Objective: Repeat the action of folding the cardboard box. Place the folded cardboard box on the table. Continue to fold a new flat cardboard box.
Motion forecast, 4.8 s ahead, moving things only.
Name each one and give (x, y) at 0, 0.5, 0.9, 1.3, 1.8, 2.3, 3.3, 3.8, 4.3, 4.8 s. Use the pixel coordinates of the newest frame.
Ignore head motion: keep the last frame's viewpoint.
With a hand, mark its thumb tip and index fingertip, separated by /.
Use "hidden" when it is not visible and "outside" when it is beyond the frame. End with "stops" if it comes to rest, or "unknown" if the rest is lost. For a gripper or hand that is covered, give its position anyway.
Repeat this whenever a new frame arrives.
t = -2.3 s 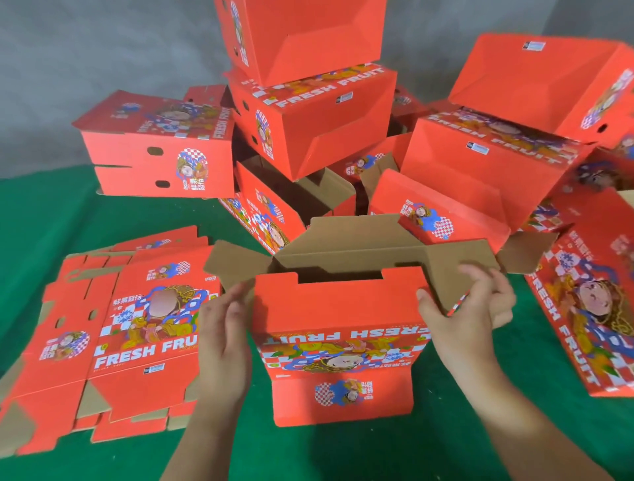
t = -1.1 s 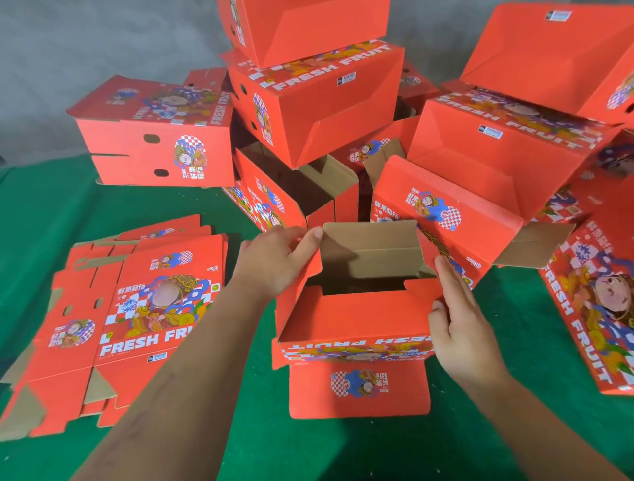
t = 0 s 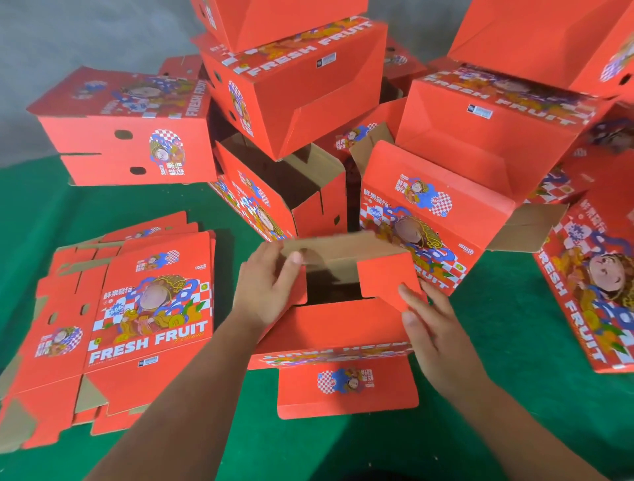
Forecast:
red fresh fruit cardboard box: (337, 317) (334, 318) (342, 331) (377, 329) (395, 356) (429, 211) outside stops
red fresh fruit cardboard box: (124, 322) (124, 322) (124, 322) (124, 322) (124, 322) (124, 322) (124, 322) (124, 322) (124, 322) (114, 333)
left hand: (298, 252)/(297, 250) (311, 308)/(261, 278) (246, 283)/(290, 308) (294, 339)/(271, 298) (329, 358)/(303, 337) (338, 231)/(305, 169) (335, 218)/(347, 205) (177, 363)/(179, 349) (89, 384)/(95, 372) (17, 365)/(11, 373)
right hand: (409, 313)/(396, 289) (353, 294)/(378, 249) (375, 265)/(384, 264) (442, 304)/(426, 284) (470, 374)/(478, 344) (537, 255)/(565, 212) (349, 191)/(337, 166) (194, 348)/(188, 335) (177, 356)/(217, 335) (170, 320)/(192, 320)

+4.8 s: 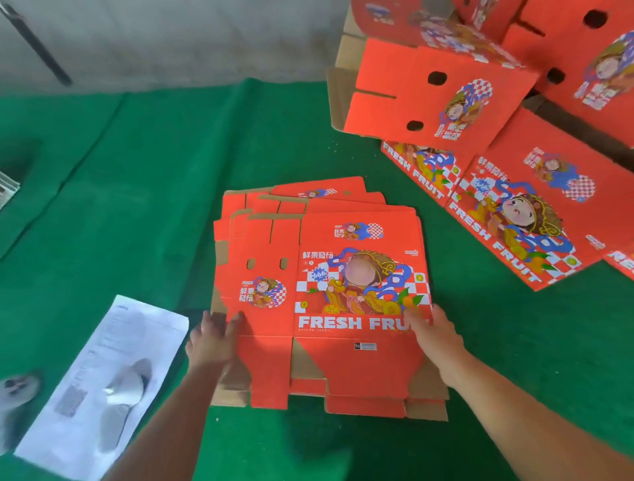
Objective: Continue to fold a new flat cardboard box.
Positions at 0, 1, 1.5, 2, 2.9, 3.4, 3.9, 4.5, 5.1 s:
red fresh fruit cardboard box: (329, 303) (363, 343) (381, 367) (397, 355) outside outside outside outside outside
left hand: (239, 316)/(209, 317) (275, 320)/(259, 329) (294, 360)/(283, 371) (319, 338)/(296, 317) outside outside outside/(540, 321) outside/(598, 351) outside/(579, 356)
right hand: (406, 306)/(412, 307) (431, 282)/(445, 302) (465, 329)/(477, 345) (486, 341)/(494, 333) outside outside outside outside outside

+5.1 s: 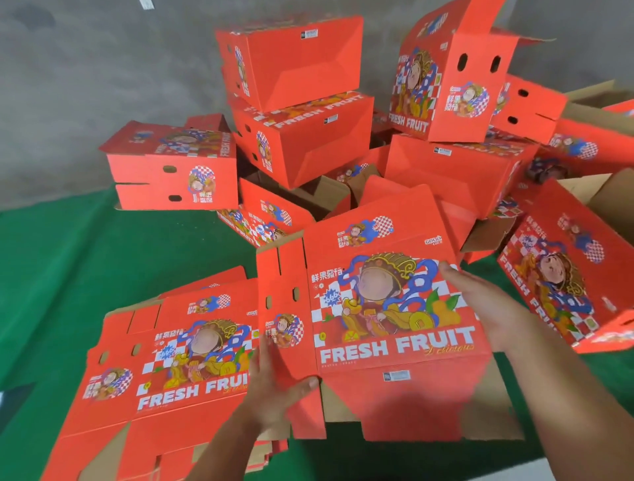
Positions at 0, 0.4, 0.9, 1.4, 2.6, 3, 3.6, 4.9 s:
red fresh fruit cardboard box: (376, 317) (379, 331) (381, 338) (390, 343) (363, 322) (351, 305) (349, 306) (337, 311)
left hand: (322, 376)/(267, 323) (288, 337)/(312, 344) (290, 316)/(321, 329) (303, 323)/(337, 343) (267, 288)/(271, 273) (253, 300)/(264, 268) (278, 301)/(275, 279) (314, 298)/(287, 248)
right hand: (433, 263)/(432, 272) (422, 280)/(440, 281) (442, 288)/(423, 292) (449, 293)/(446, 290) unknown

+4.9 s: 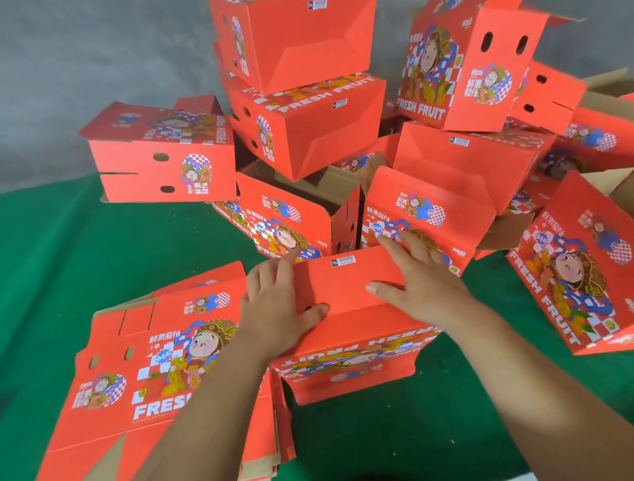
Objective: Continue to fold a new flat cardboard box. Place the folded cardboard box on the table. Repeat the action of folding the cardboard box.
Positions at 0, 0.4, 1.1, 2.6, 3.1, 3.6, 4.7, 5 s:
red fresh fruit cardboard box: (352, 317) (352, 319) (357, 310) (395, 69) (414, 138) stops
red fresh fruit cardboard box: (163, 377) (163, 377) (163, 377) (163, 377) (163, 377) (163, 377) (215, 363) (239, 334)
left hand: (327, 304)/(296, 249) (300, 270)/(266, 248) (282, 339)/(280, 330) (430, 144)/(435, 130) (401, 203)/(391, 185) (364, 266)/(373, 257) (119, 393)/(89, 418) (132, 380)/(148, 401)
right hand: (369, 285)/(382, 238) (366, 270)/(386, 240) (448, 303)/(436, 281) (441, 157)/(455, 112) (420, 214)/(429, 174) (373, 278)/(370, 265) (279, 363)/(292, 359) (284, 324)/(293, 324)

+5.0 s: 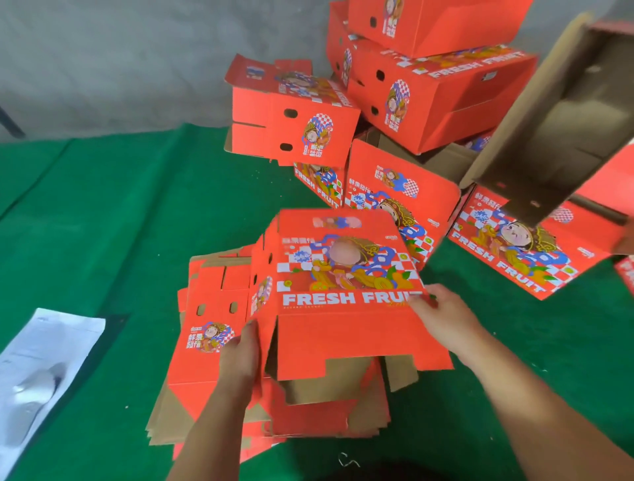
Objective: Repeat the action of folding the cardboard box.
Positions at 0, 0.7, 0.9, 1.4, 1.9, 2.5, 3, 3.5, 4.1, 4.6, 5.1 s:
red fresh fruit cardboard box: (565, 119) (565, 119) (565, 119) (565, 119) (565, 119) (565, 119) (565, 119) (622, 122) (566, 116) (553, 120) (554, 117)
red fresh fruit cardboard box: (342, 298) (373, 288) (384, 296) (448, 286) (520, 211) (404, 242) (394, 236) (435, 216) (400, 223) (408, 238) (416, 252)
left hand: (254, 321)/(266, 343) (343, 301)/(331, 276) (389, 309)/(374, 306) (435, 279)/(434, 264) (407, 305)/(389, 315) (403, 297)/(390, 301) (346, 224)/(343, 243) (460, 185)/(438, 192) (430, 212)/(413, 217) unknown
right hand: (409, 294)/(413, 296) (431, 285)/(441, 265) (412, 302)/(413, 266) (475, 320)/(472, 243) outside (515, 301)/(494, 291) (555, 270)/(571, 256) (629, 194)/outside (576, 173)/(605, 126) (578, 147)/(605, 118) (552, 150)/(606, 126)

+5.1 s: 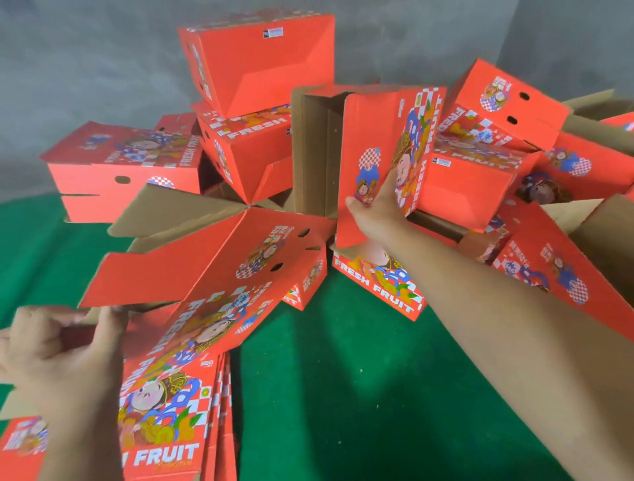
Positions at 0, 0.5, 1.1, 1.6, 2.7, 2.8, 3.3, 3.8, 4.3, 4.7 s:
red fresh fruit cardboard box: (238, 307) (254, 318) (296, 317) (280, 326) (227, 326) (228, 329) (242, 326) (255, 342) (274, 349) (264, 345)
right hand: (346, 195)/(395, 166) (350, 196)/(398, 173) (397, 242)/(401, 224) (350, 254)/(369, 203) (281, 325)/(300, 289) (290, 317)/(306, 304) (251, 327)/(303, 256) (217, 360)/(224, 303) (279, 338)/(352, 299) (300, 327)/(297, 301)

